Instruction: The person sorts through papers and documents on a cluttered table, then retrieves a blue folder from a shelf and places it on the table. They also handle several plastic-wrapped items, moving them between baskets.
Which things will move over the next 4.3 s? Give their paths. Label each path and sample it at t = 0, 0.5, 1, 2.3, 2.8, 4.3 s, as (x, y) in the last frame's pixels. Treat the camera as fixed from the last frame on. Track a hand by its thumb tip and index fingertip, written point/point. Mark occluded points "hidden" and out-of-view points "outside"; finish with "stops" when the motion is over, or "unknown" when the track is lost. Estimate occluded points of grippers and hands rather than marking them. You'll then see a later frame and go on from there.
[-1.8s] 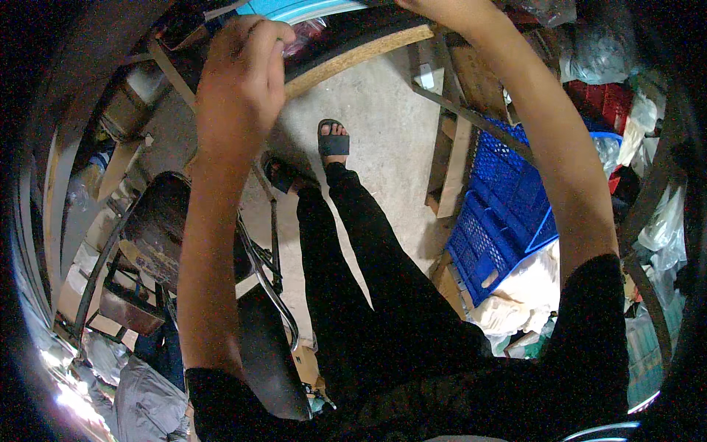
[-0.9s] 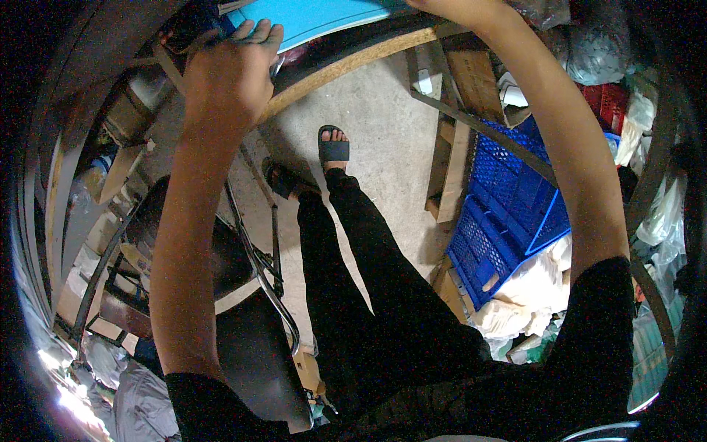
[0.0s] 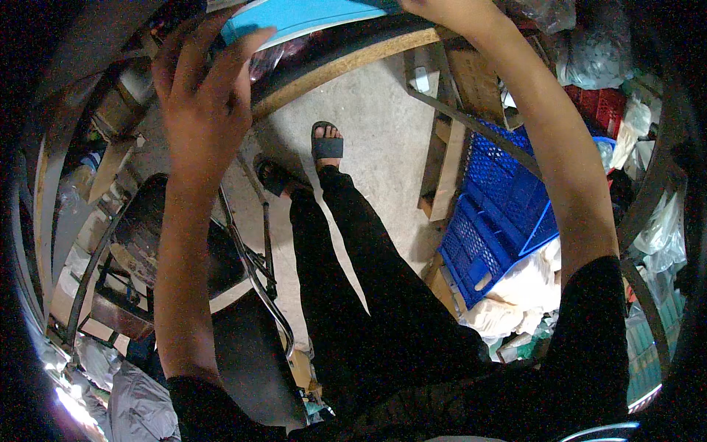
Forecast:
light blue ledger book: hidden (300, 27) (303, 23) (182, 402) (235, 386) hidden
stack of blue booklets: (307, 17) (294, 4) outside hidden hidden hidden
wooden desk drawer: (340, 66) (340, 66) (340, 66) outside (38, 204) hidden
left hand: (239, 54)/(266, 25) (221, 56)/(226, 18) (243, 56)/(244, 30) outside outside unknown
right hand: outside outside outside outside (251, 234)/(240, 229) unknown

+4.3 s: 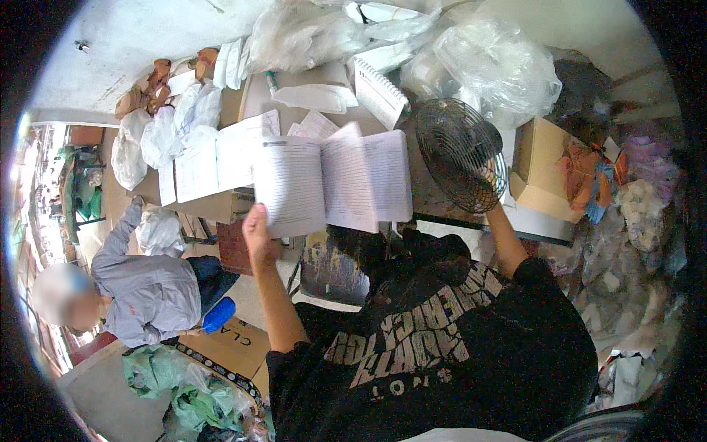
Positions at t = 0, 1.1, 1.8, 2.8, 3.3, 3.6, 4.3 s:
light blue ledger book: (326, 182) (315, 187) stops
left hand: (260, 206)/(271, 206) (348, 212)/(335, 191) (277, 225)/(272, 220) (328, 216)/(314, 199) (260, 239)/(275, 216) (261, 244)/(279, 216) (266, 236)/(281, 214)
right hand: (466, 176)/(471, 164) (447, 208)/(446, 200) (416, 204)/(402, 187) (380, 207)/(372, 181) (394, 194)/(388, 169) (397, 194)/(388, 171) unknown

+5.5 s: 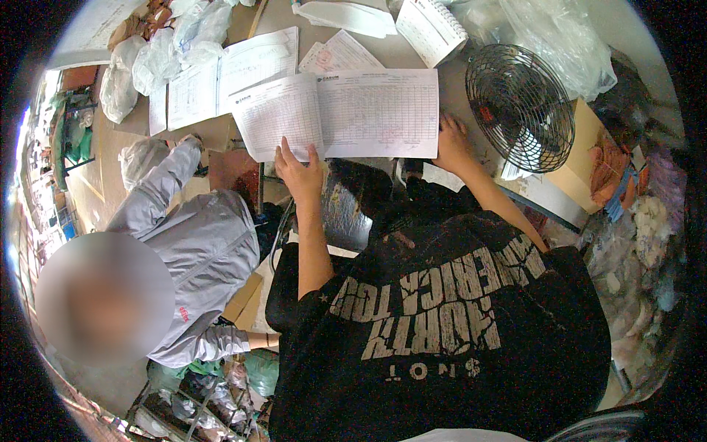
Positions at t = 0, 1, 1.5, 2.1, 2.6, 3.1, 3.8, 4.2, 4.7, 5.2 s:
light blue ledger book: (324, 115) (331, 95) stops
left hand: (312, 146)/(281, 138) (337, 143)/(333, 122) (363, 152)/(357, 131) (378, 168)/(355, 131) (378, 172)/(353, 131) (379, 172)/(353, 131) (379, 171)/(353, 131) (378, 173)/(352, 130) (377, 173)/(351, 131) (316, 136)/(330, 113)
right hand: (424, 152)/(428, 117) (435, 149)/(426, 130) (434, 142)/(426, 124) stops

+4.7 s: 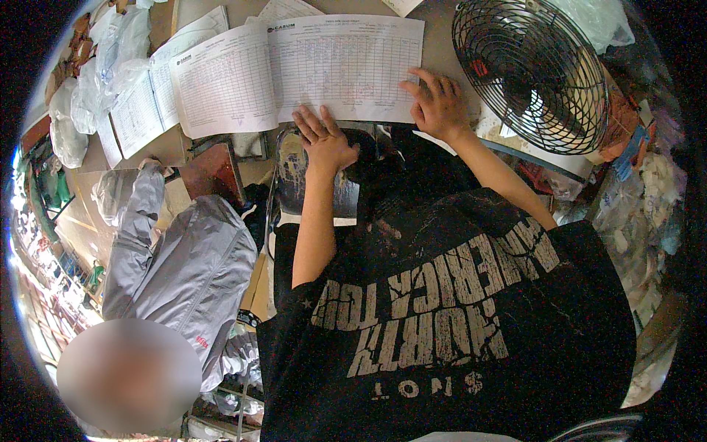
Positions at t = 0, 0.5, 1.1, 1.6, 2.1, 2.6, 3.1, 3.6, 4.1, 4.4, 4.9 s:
left hand: (356, 142)/(316, 104) (262, 173)/(273, 131) (501, 430)/(552, 410) unknown
right hand: (418, 102)/(405, 83) (419, 101)/(407, 80) (421, 95)/(415, 70) (416, 101)/(412, 69) (417, 88)/(412, 60) (415, 82)/(410, 59) (417, 84)/(409, 58) (400, 86)/(398, 42) (409, 103)/(391, 84) (382, 87)/(362, 81) (323, 150)/(313, 156)

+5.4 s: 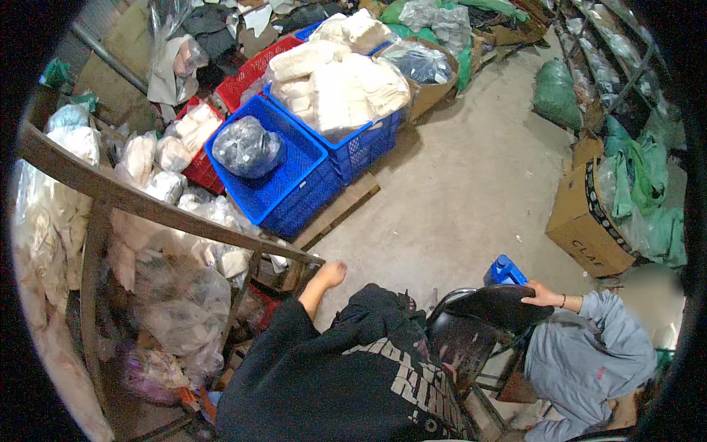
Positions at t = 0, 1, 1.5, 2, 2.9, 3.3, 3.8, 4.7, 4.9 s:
plastic bag of cream pads: (300, 62) (300, 62) (300, 62) (300, 62) (308, 61) (300, 75) (264, 104) (260, 96) (260, 96)
bag of reddish-brown pads: hidden hidden hidden hidden hidden (332, 47) (332, 47) (335, 78) (334, 78)
left hand: (343, 270)/(342, 267) (353, 178)/(353, 176) (374, 178)/(372, 177) (362, 121)/(349, 113) (348, 57)/(333, 47) (319, 78)/(309, 67) (279, 109)/(276, 116) (386, 73)/(369, 80) (389, 80)/(374, 86)
right hand: (479, 328)/(480, 325) (451, 262)/(447, 267) (492, 242)/(491, 248) (492, 130)/(492, 135) (427, 65)/(423, 61) (374, 35)/(363, 22) (373, 33)/(363, 18) (335, 86)/(350, 78) (335, 80)/(345, 78)

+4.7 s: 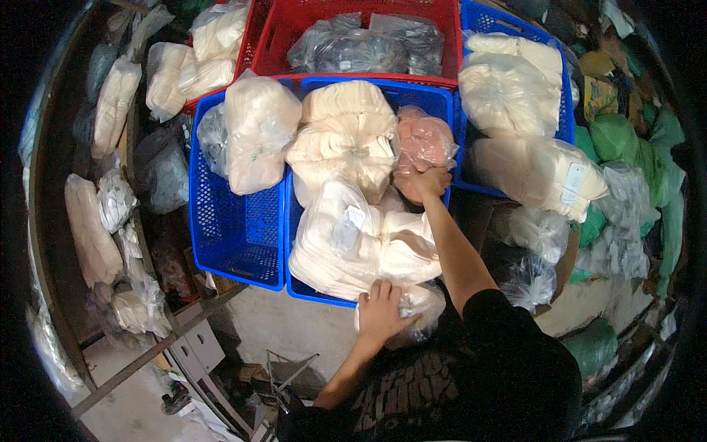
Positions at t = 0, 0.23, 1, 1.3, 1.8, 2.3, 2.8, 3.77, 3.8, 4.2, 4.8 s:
bag of reddish-brown pads: (423, 152) (424, 150) (503, 337) (527, 346) (495, 321) (444, 306) (480, 299) (458, 282) (458, 281) (450, 281) (461, 278)
small bag of cream pads: (409, 313) (403, 319) (388, 309) (375, 305) (412, 317) (391, 314) (352, 315) (241, 234) (240, 235) (243, 236) hidden
large flat bag of cream pads: (359, 243) (359, 243) (359, 243) (359, 243) (359, 243) (359, 243) (359, 243) (359, 243) (359, 243) (335, 232) (192, 250)
left hand: (418, 318)/(398, 291) (402, 332)/(385, 310) (354, 318)/(345, 303) (333, 312)/(326, 299) (405, 346)/(401, 327) (405, 330)/(386, 312) (312, 327)/(306, 316) (261, 239)/(244, 222) (275, 236)/(252, 214) (317, 263)/(312, 241) (158, 243)/(148, 247)
right hand: (409, 167)/(444, 171) (421, 156)/(442, 159) (547, 334)/(544, 329) (534, 348)/(530, 348) (467, 357)/(467, 351) (455, 324)/(453, 321) (509, 289)/(500, 283) (466, 293)/(464, 289) (465, 293)/(463, 289) (454, 289)/(453, 285) (429, 295)/(463, 284)

